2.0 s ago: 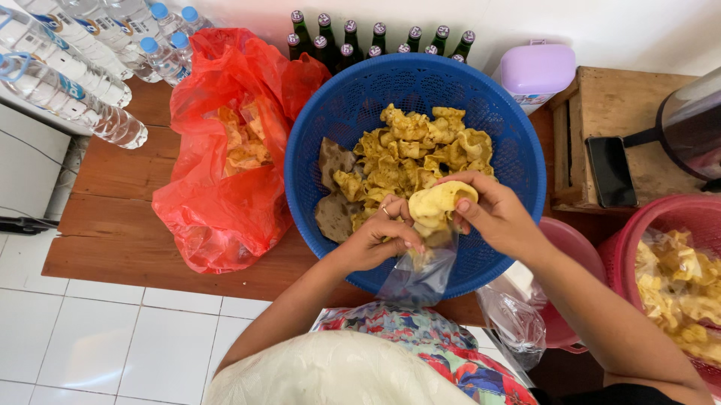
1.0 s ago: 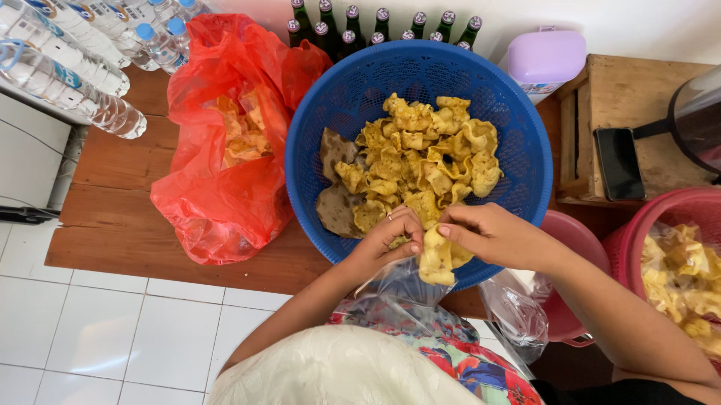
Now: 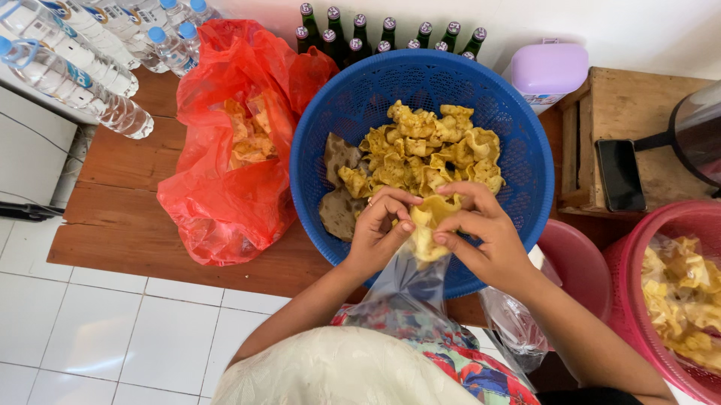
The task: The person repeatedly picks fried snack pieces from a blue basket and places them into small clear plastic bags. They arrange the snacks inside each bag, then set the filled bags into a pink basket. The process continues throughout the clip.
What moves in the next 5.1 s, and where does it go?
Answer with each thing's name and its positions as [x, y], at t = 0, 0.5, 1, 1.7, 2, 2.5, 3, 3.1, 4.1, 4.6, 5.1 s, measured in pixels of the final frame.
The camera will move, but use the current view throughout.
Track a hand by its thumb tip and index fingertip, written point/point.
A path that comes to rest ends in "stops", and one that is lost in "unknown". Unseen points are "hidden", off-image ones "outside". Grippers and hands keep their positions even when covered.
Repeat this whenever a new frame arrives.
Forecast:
small clear plastic bag: [410, 277] [438, 287] [450, 297] [439, 289] [427, 276] [435, 287] [430, 286] [429, 288] [416, 275] [417, 279] [431, 244]
curled pale yellow cracker: [430, 227] [444, 263] [448, 277] [432, 226] [437, 229] [443, 262] [440, 265] [440, 268] [422, 260] [425, 268] [435, 243]
left hand: [413, 223]/[406, 222] [423, 233]/[420, 233] [431, 242]/[430, 244] [442, 254]/[451, 225] [434, 247]/[439, 201] [435, 259]/[433, 224] [428, 234]/[425, 235] [434, 235]/[430, 238] [420, 217]/[417, 217] [435, 217]/[432, 214] [442, 189]/[442, 184]
right hand: [438, 238]/[438, 235] [446, 238]/[452, 237] [450, 260]/[454, 257] [433, 241]/[450, 226] [466, 229]/[455, 212] [451, 245]/[440, 229] [458, 246]/[451, 233] [457, 245]/[450, 234] [458, 248]/[464, 246] [468, 280]/[462, 258] [467, 254]/[471, 247]

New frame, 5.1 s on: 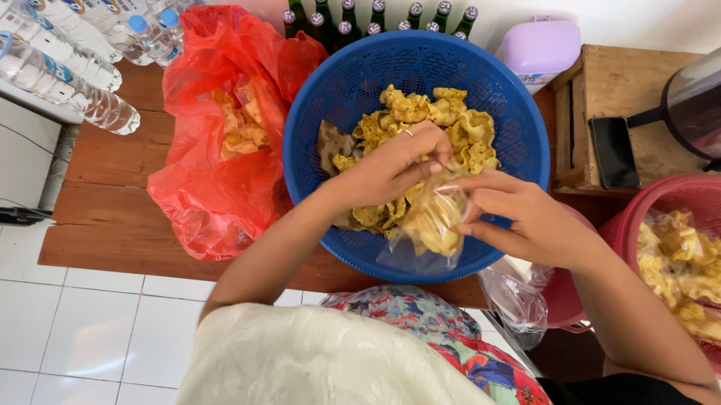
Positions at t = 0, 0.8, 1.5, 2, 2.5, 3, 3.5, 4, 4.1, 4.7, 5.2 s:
small clear plastic bag: [429, 225] [426, 220] [427, 177] [425, 195] [422, 241] [416, 216] [414, 211] [413, 207] [416, 204] [419, 198] [403, 175]
curled pale yellow cracker: [434, 224] [427, 226] [421, 191] [425, 205] [423, 245] [408, 235] [404, 233] [402, 223] [407, 223] [390, 219] [372, 191]
left hand: [439, 169]/[440, 163] [456, 171]/[460, 162] [436, 191]/[436, 167] [430, 184]/[434, 181] [438, 214]/[447, 210] [432, 190]/[424, 190] [409, 171]/[426, 176] [417, 163]/[431, 167] [424, 162]/[442, 170] [424, 216]/[425, 149] [370, 193]/[374, 145]
right hand: [467, 233]/[470, 226] [463, 219]/[447, 208] [447, 190]/[450, 174] [433, 203]/[436, 188] [454, 191]/[457, 184] [447, 198]/[449, 174] [445, 196]/[456, 190] [446, 208]/[434, 196] [446, 216]/[428, 195] [442, 209]/[416, 214] [446, 178]/[440, 186]

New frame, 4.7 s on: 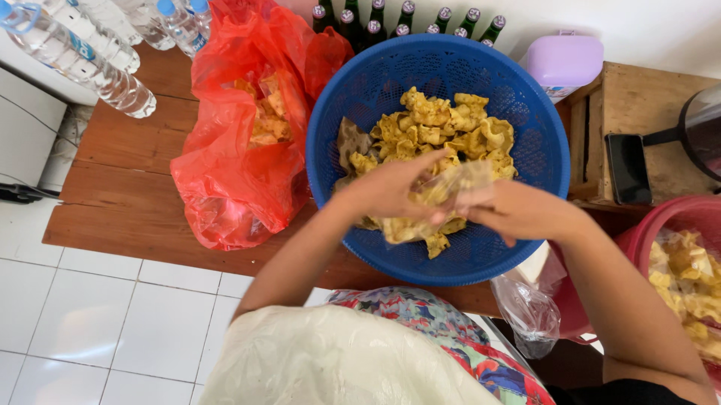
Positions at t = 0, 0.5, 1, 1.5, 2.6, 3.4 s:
small clear plastic bag: [437, 202] [423, 179] [380, 148] [353, 124] [389, 169] [423, 184]
curled pale yellow cracker: [407, 222] [391, 193] [351, 163] [327, 159] [353, 175] [387, 186]
flat yellow fried cracker: [436, 240] [436, 240] [436, 240] [427, 227] [488, 153] [501, 174]
left hand: [441, 221]/[445, 155] [388, 195]/[394, 147] [337, 157]/[344, 145] [305, 156]/[321, 143] [325, 164]/[348, 156] [364, 167]/[387, 167]
right hand: [461, 215]/[434, 219] [467, 184]/[460, 192] [446, 167]/[443, 155] [429, 222]/[425, 212] [509, 172]/[513, 172] [522, 195]/[519, 190]

